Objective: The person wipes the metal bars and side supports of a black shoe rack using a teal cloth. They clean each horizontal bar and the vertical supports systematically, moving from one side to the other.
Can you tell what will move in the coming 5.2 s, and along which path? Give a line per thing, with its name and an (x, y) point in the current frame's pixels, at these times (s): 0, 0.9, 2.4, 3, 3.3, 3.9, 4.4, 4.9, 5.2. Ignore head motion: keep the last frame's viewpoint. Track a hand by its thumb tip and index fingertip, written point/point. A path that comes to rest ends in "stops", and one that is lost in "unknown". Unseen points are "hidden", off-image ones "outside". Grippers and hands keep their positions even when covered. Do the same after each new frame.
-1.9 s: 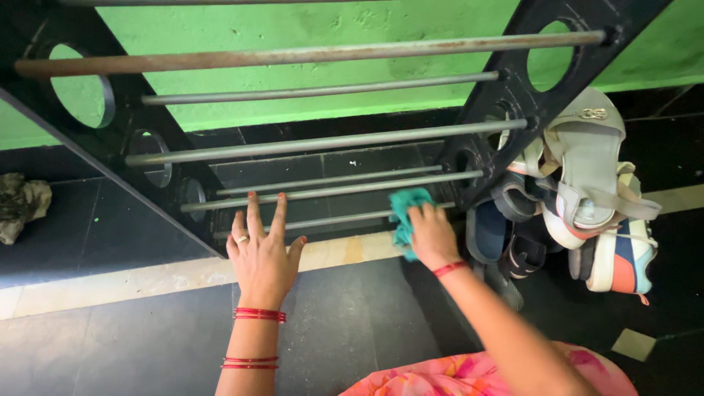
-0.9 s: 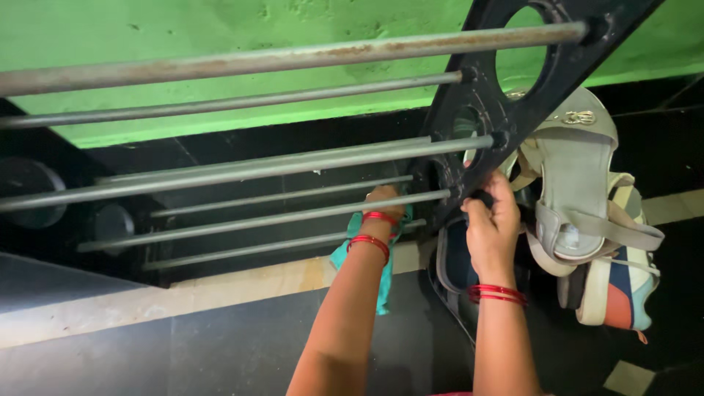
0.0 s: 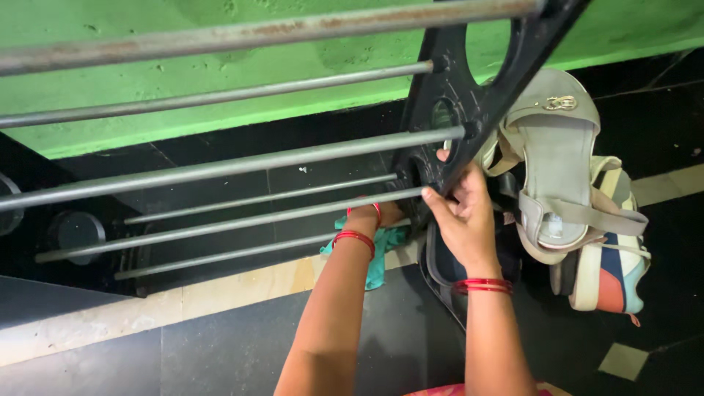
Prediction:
teal cloth: (372, 249) (216, 275) (345, 260) (320, 269) (316, 253) outside (10, 340) outside outside
black shoe rack with metal bars: (253, 154) (216, 160) (199, 147) (199, 147) (199, 147) (199, 147) (189, 138) (234, 131) (300, 108)
left hand: (402, 220)/(387, 205) (214, 261)/(197, 236) (330, 246)/(310, 223) outside outside outside outside outside outside
right hand: (426, 192)/(446, 157) (398, 197)/(423, 172) (382, 242)/(406, 237) (332, 253)/(326, 218) (334, 218)/(349, 182) outside outside unknown

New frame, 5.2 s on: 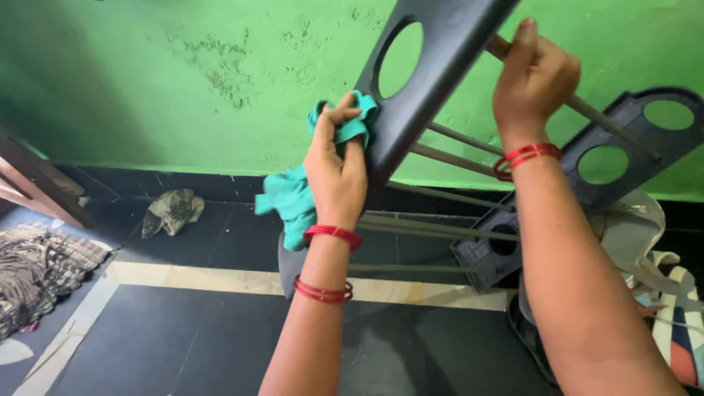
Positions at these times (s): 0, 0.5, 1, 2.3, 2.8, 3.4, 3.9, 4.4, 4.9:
teal cloth: (308, 176) (359, 66) (333, 126) (255, 214) (268, 236) (310, 230) (338, 211) (309, 227) (331, 283)
black shoe rack with metal bars: (479, 176) (477, 166) (462, 168) (431, 168) (421, 171) (412, 173) (412, 173) (412, 173) (425, 177)
left hand: (353, 128)/(352, 107) outside (359, 130)/(357, 67) (237, 226)/(237, 213) (231, 231)/(240, 217) (285, 228)/(291, 212) (286, 224)/(270, 208) (286, 221)/(277, 203) (310, 233)/(278, 212)
right hand: (531, 20)/(511, 68) (542, 22)/(515, 65) (475, 44)/(468, 87) (323, 105)/(371, 108) (299, 109)/(341, 115) (320, 183)/(329, 163) (345, 164)/(342, 153) (303, 183)/(307, 179) (417, 194)/(455, 203)

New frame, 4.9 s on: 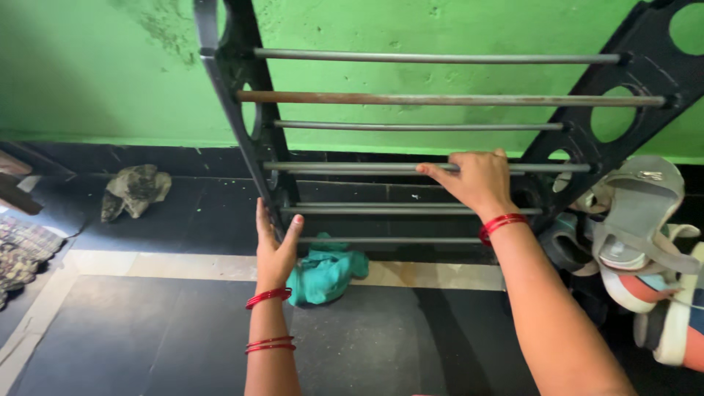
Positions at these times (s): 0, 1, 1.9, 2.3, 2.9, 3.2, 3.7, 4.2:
teal cloth: (326, 273) (326, 273) (385, 222) (323, 230) (329, 231) (396, 235) (469, 242) (424, 238)
left hand: (299, 219)/(260, 197) (298, 220)/(257, 202) (273, 209)/(259, 190) (273, 210)/(263, 195) (288, 207)/(262, 192) (293, 210)/(258, 191) (290, 216)/(258, 198) (292, 216)/(255, 198)
right hand: (418, 171)/(459, 179) (349, 259)/(345, 247) (321, 203)/(324, 190) (292, 215)/(287, 200) (333, 215)/(335, 207) (408, 221)/(410, 207) (487, 228)/(500, 217) (361, 230)/(381, 210)

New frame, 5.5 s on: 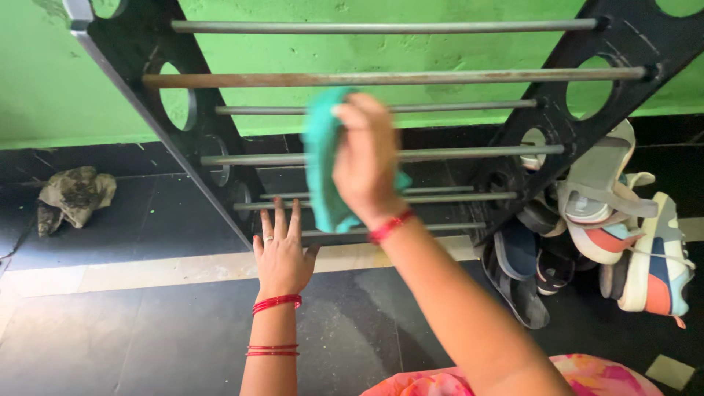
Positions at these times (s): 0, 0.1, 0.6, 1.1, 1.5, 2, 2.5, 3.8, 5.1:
teal cloth: (332, 160) (282, 158) (272, 174) (433, 179) (452, 170) (349, 156) (311, 163) (497, 161) (479, 133)
left hand: (318, 247)/(295, 202) (316, 247)/(295, 209) (314, 253)/(298, 226) (305, 246)/(282, 199) (304, 245)/(278, 206) (315, 258)/(284, 205) (316, 260)/(285, 203) (312, 258)/(283, 206) (230, 201)/(153, 172)
right hand: (351, 127)/(342, 107) (277, 132)/(266, 112) (228, 165)/(228, 152) (409, 175)/(417, 145) (429, 174)/(430, 147) (303, 98)/(295, 76) (215, 124)/(216, 103) (494, 119)/(499, 105) (481, 99)/(512, 63)

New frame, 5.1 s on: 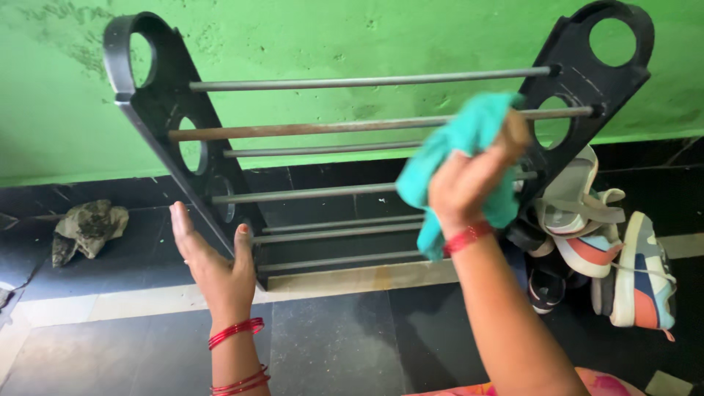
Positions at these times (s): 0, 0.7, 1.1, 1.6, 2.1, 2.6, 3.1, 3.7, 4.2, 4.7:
teal cloth: (460, 165) (273, 187) (266, 182) (219, 138) (219, 142) (216, 144) (227, 180) (230, 184) (303, 188) (417, 184)
left hand: (244, 226)/(179, 202) (227, 223)/(194, 200) (235, 225)/(195, 201) (126, 99)/(99, 73) (154, 100)/(147, 77) (149, 99)/(146, 79) (125, 101)/(140, 77) (137, 105)/(135, 83) (128, 110)/(135, 88) (125, 109)/(131, 100)
right hand: (460, 137)/(483, 107) (178, 117)/(177, 122) (171, 115)/(172, 114) (154, 51)/(148, 31) (139, 11)/(143, 13) (129, 9)/(138, 8) (181, 128)/(166, 108) (174, 136)/(188, 119) (287, 147)/(287, 121) (436, 144)/(437, 113)

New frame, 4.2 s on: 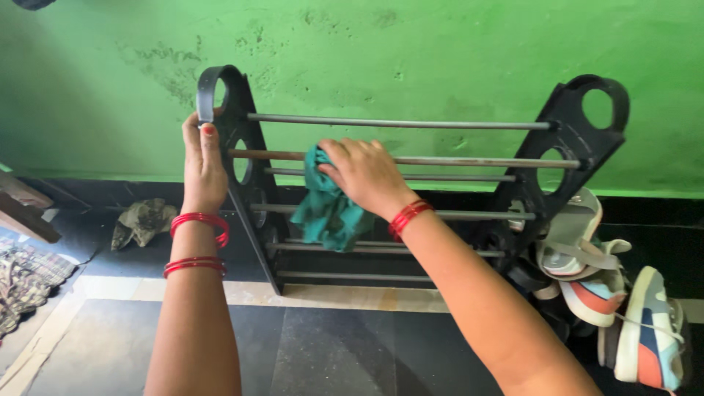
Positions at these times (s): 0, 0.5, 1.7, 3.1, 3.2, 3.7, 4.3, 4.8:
teal cloth: (330, 204) (431, 212) (620, 207) (560, 156) (560, 158) (569, 183) (450, 126) (352, 151)
left hand: (206, 128)/(211, 110) (202, 126)/(206, 118) (481, 159)/(457, 116) (478, 157)/(458, 117) (477, 158)/(457, 118) (475, 153)/(452, 114) (201, 100)/(213, 60) (218, 94)/(224, 61)
right hand: (321, 168)/(324, 147) (452, 179)/(454, 152) (624, 139)/(633, 125) (570, 84)/(574, 86) (580, 87)/(583, 82) (602, 156)/(612, 148) (373, 48)/(373, 40) (255, 131)/(256, 115)

